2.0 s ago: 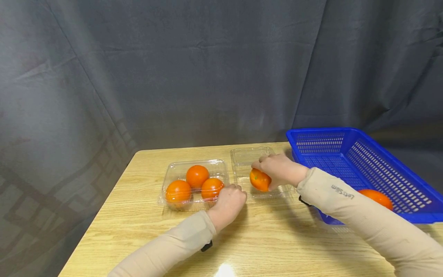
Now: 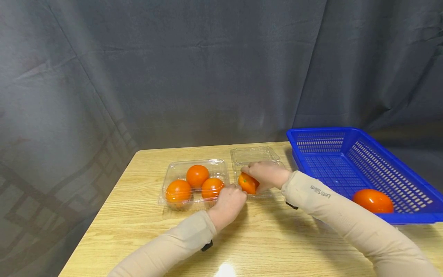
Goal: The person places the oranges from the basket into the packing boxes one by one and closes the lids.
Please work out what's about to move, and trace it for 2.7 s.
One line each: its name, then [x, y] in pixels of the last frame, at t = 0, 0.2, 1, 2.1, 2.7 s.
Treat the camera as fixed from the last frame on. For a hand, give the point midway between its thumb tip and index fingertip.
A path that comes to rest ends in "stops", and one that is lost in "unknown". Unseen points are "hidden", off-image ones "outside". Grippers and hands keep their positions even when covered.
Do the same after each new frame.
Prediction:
right hand: [254, 186] [254, 186] [255, 186] [255, 187] [261, 176]

